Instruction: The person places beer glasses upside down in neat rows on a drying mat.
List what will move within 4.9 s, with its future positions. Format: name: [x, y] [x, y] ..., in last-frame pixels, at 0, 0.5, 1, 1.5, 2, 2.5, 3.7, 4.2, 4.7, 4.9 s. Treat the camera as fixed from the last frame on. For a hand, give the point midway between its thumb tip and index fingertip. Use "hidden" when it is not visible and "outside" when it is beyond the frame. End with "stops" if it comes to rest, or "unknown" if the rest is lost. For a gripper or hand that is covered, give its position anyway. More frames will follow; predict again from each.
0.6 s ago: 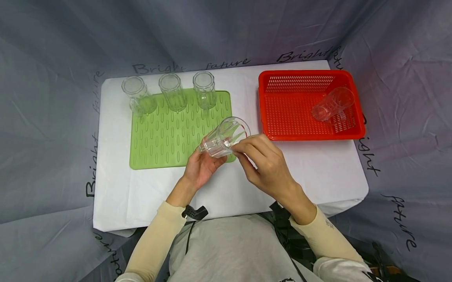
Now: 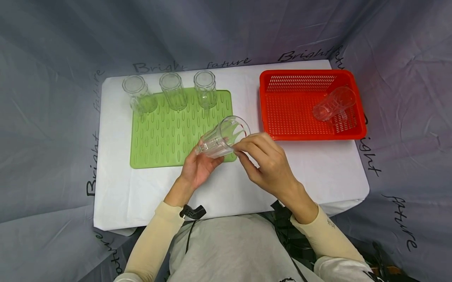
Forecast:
clear glass beer mug: [223, 137] [220, 137] [211, 137] [194, 135] [181, 134] [166, 132] [144, 127] [141, 125] stops
left hand: [214, 136] [208, 134] [196, 132] [180, 129] [168, 129] [160, 126] [147, 120] [145, 120] [147, 115] [147, 114]
right hand: [241, 151] [242, 149] [244, 148] [245, 147] [248, 146] [253, 143] [260, 142] stops

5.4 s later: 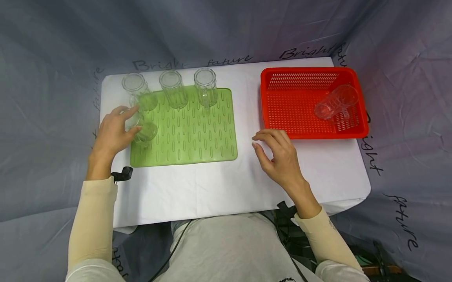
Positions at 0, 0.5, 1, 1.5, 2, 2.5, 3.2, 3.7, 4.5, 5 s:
left hand: [145, 116] [145, 120] [143, 120] [143, 118] [144, 118] [144, 117] [144, 110] [143, 111] [163, 129] [182, 148]
right hand: [260, 142] [260, 142] [259, 142] [260, 142] [260, 142] [260, 142] [262, 142] [263, 142] [282, 131] [301, 120]

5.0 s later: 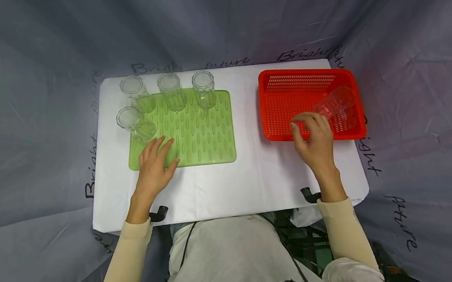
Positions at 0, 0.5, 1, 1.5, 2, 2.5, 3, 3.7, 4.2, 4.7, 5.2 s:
clear glass beer mug: [333, 103] [333, 103] [333, 103] [333, 103] [334, 103] [333, 102] [330, 105] [324, 104] [307, 104] [282, 116] [260, 127]
right hand: [299, 122] [311, 117] [329, 108] [340, 103] [344, 100] [343, 101] [341, 103] [337, 105] [319, 111] [294, 126] [275, 135]

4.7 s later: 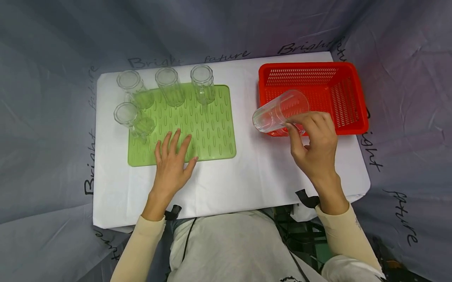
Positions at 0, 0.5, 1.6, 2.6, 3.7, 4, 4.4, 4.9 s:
clear glass beer mug: [280, 111] [259, 123] [238, 128] [225, 135] [220, 134] [219, 134] [207, 130] [191, 127]
left hand: [199, 147] [211, 146] [215, 139] [218, 141] [214, 140] [211, 140] [199, 136] [185, 132]
right hand: [294, 121] [275, 131] [256, 135] [247, 138] [249, 137] [249, 137] [252, 136] [257, 137]

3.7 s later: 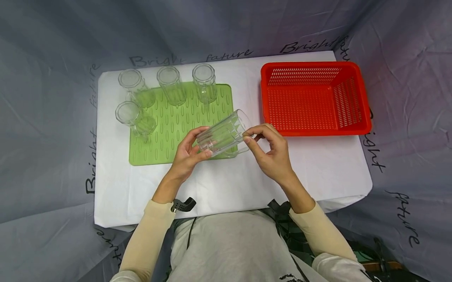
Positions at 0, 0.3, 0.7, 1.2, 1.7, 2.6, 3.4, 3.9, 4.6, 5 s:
clear glass beer mug: [222, 134] [221, 134] [209, 130] [193, 127] [180, 124] [170, 118] [177, 114] [179, 112] stops
left hand: [215, 140] [212, 140] [201, 136] [187, 132] [176, 128] [170, 113] [178, 104] [181, 101] [183, 99] [187, 102]
right hand: [251, 138] [251, 137] [255, 137] [259, 137] [261, 139] [266, 139] [270, 141] stops

